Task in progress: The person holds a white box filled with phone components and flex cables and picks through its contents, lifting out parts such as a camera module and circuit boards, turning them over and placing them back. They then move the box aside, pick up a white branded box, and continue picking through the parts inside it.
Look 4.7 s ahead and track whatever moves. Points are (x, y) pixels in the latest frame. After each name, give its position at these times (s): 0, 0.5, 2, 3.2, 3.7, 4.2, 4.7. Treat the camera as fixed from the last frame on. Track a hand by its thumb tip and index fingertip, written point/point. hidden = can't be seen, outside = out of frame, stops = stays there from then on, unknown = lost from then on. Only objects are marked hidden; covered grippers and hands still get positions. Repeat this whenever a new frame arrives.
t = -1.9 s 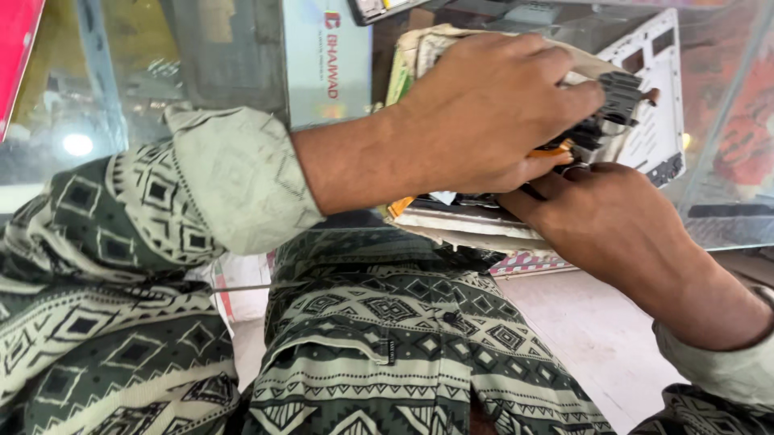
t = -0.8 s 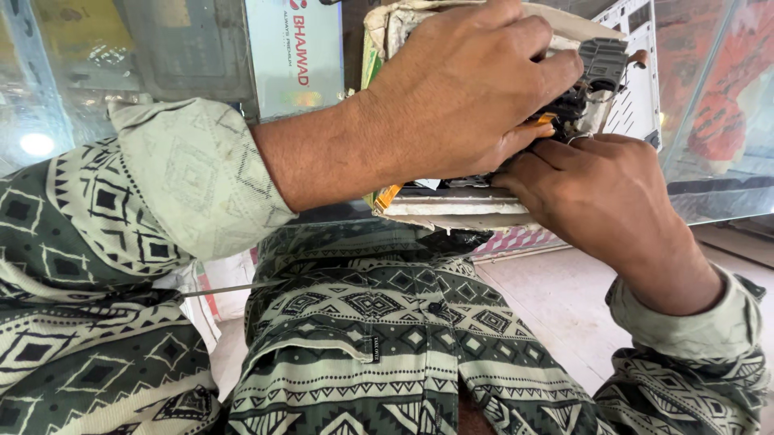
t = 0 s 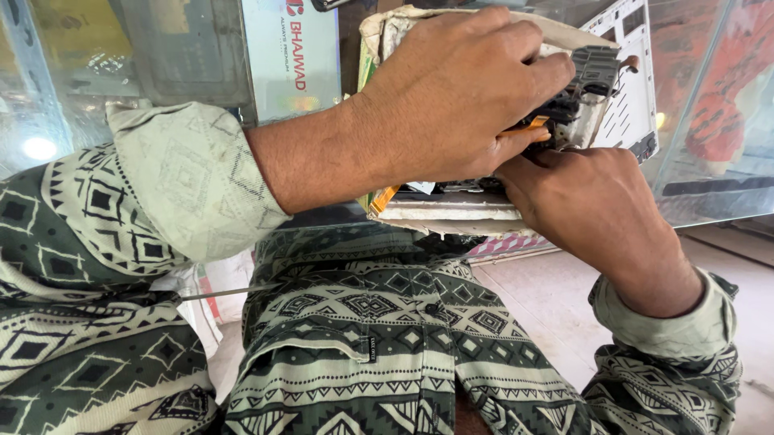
bunch of black phone components and flex cables: (566, 89) (555, 85) (533, 87) (540, 123) (553, 121) (509, 70) (509, 70)
small black and gold flex strip: hidden hidden (530, 153) (530, 174) (529, 167) (535, 153) (533, 153)
left hand: (539, 138)/(553, 68) (533, 132)/(547, 56) (523, 120)/(544, 56) (504, 193)/(495, 164) (498, 160)/(482, 146) (486, 160)/(496, 137) (492, 162)/(495, 143)
right hand: (504, 176)/(520, 177) (488, 164)/(509, 171) (548, 157)/(546, 158) (552, 170)/(555, 178) (548, 166)/(554, 166) (536, 165)/(540, 161) (537, 166)/(542, 162)

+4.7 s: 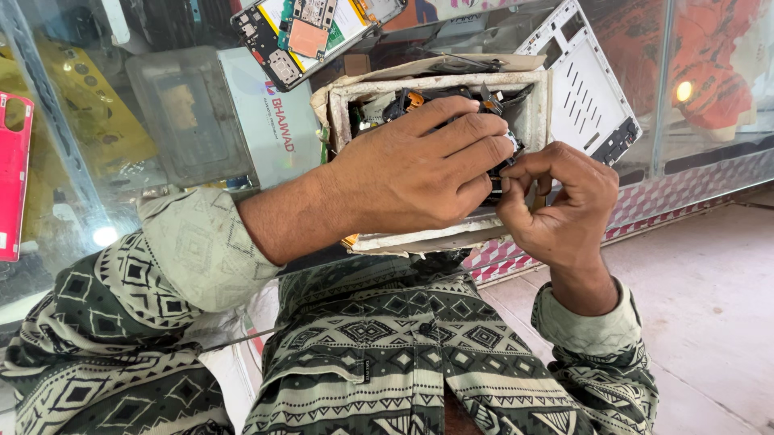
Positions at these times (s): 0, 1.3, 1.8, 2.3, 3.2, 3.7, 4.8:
small black and gold flex strip: (503, 169) (500, 183) (497, 181) (500, 182) (513, 204) (545, 243) hidden
left hand: (464, 185)/(463, 167) (460, 189)/(458, 174) (459, 187)/(457, 172) (462, 189)/(460, 171) (470, 218)/(477, 201) (499, 224)/(509, 206) (360, 157)/(370, 156)
right hand: (514, 179)/(517, 175) (514, 179)/(517, 176) (510, 177)/(513, 174) (513, 177)/(514, 174) (482, 266)/(501, 249) (492, 263)/(493, 285) (481, 268)/(488, 261)

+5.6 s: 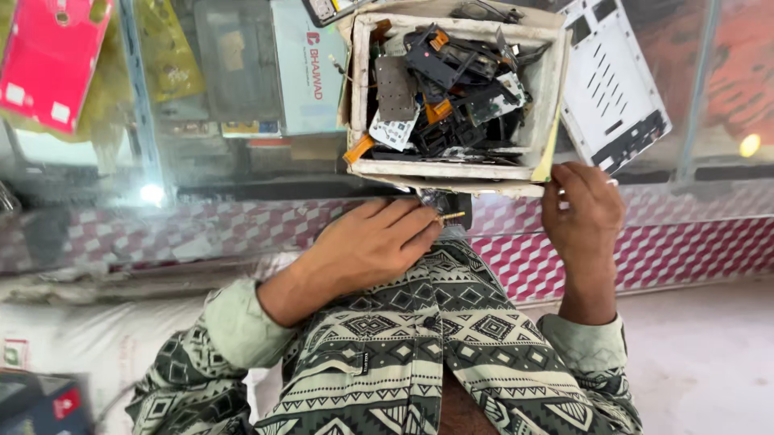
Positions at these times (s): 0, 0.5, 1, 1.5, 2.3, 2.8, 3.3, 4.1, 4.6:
worn white foam box of phone parts: (453, 99) (453, 99) (455, 99) (447, 79) (145, 93) (119, 97) (96, 83) (92, 116) (92, 116)
bunch of black phone components and flex cables: (453, 75) (453, 75) (444, 54) (443, 42) (151, 56) (140, 74) hidden hidden hidden
small black and gold flex strip: (450, 216) (442, 222) (357, 194) (251, 160) (68, 128) outside hidden hidden hidden
opened phone with exposed circuit board: (333, 7) (333, 7) (333, 7) (333, 7) (333, 7) hidden hidden (452, 77) (456, 75)
left hand: (413, 247)/(433, 222) (425, 240)/(435, 232) (458, 169)/(437, 144) (275, 181)/(266, 177) (191, 190)/(98, 148) (128, 190)/(26, 127) (82, 172)/outside (322, 272)/(305, 270) (360, 202)/(271, 167)
right hand: (553, 178)/(555, 169) (561, 143)/(570, 140) (508, 129)/(514, 119) (516, 186)/(503, 47) (268, 157)/(253, 94) unknown

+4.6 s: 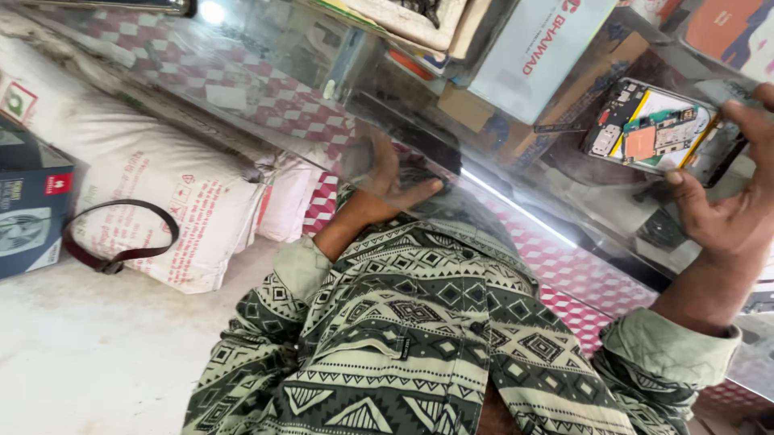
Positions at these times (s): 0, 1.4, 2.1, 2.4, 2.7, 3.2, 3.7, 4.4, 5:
opened phone with exposed circuit board: (665, 133) (680, 145) (685, 143) (673, 138) (681, 134) (725, 110) (766, 111) stops
white BHAJWAD cardboard box: (542, 46) (542, 46) (567, 51) (502, 121) (330, 220) (466, 240) (480, 208) (528, 194) (522, 171)
left hand: (463, 181)/(402, 95) (487, 240)/(499, 203) (560, 118)/outside (460, 188)/(458, 106) (311, 274)/(303, 211) (363, 304)/(388, 220) (381, 238)/(458, 167) (468, 227)/(519, 104) (463, 207)/(466, 29)
right hand: (668, 169)/(732, 117) (685, 167)/(741, 107) (670, 169)/(746, 96) (628, 171)/(716, 112) (641, 173)/(729, 122) (680, 146)/outside (565, 179)/(571, 153) (529, 233)/(583, 149) (522, 233)/(595, 90)

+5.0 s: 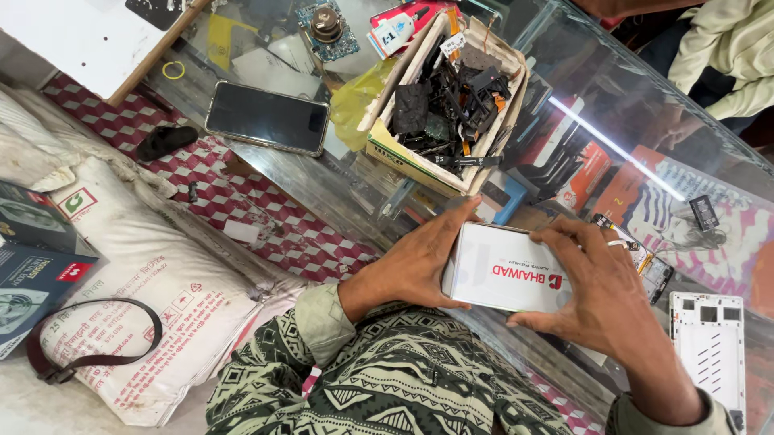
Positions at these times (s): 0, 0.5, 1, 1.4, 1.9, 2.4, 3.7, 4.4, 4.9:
white BHAJWAD cardboard box: (510, 271) (531, 274) (544, 274) (549, 278) (561, 266) (548, 268) (567, 280) stops
flat grey metal phone plate: hidden hidden hidden (545, 281) (538, 265) (526, 274) hidden (610, 311) (596, 330)
left hand: (466, 310)/(474, 197) (483, 305)/(507, 198) (491, 302)/(504, 209) (482, 304)/(538, 249) (485, 288)/(496, 260) (483, 288)/(466, 235) (484, 293)/(471, 253) (479, 289)/(460, 256) (478, 292)/(461, 259)
right hand: (511, 327)/(544, 236) (526, 326)/(569, 233) (549, 424)/(558, 398) (520, 413)/(513, 369) (555, 337)/(595, 299) (621, 323)/(642, 335) (563, 305)/(568, 292) (606, 315)/(627, 309) (590, 329)/(600, 318)

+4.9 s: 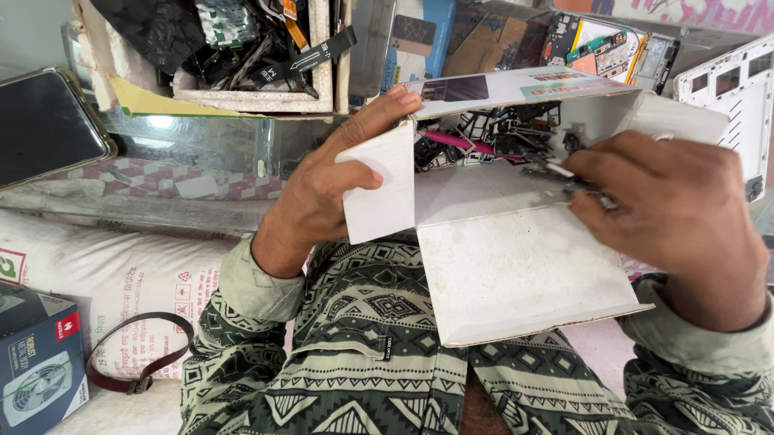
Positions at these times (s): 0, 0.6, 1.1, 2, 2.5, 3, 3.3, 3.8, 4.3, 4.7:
white BHAJWAD cardboard box: (514, 139) (519, 150) (522, 153) (529, 157) (528, 158) (528, 160) (530, 164) (525, 160) stops
flat grey metal phone plate: (574, 181) (482, 191) (477, 192) (480, 199) (473, 200) (472, 203) hidden hidden hidden hidden
left hand: (414, 203)/(370, 178) (417, 207)/(375, 180) (421, 204)/(382, 182) (422, 210)/(384, 193) (424, 202)/(394, 190) (425, 205)/(394, 192) (418, 213)/(381, 200) (421, 212)/(386, 184) (423, 212)/(387, 180) (425, 213)/(386, 176)
right hand: (566, 182)/(577, 164) (531, 213)/(520, 163) (530, 136)/(514, 108) (537, 181)/(533, 174) (522, 173)/(504, 133) (496, 173)/(487, 145) (473, 159)/(460, 137) (455, 157)/(448, 141) (478, 152)/(470, 138) (523, 163)/(528, 151)

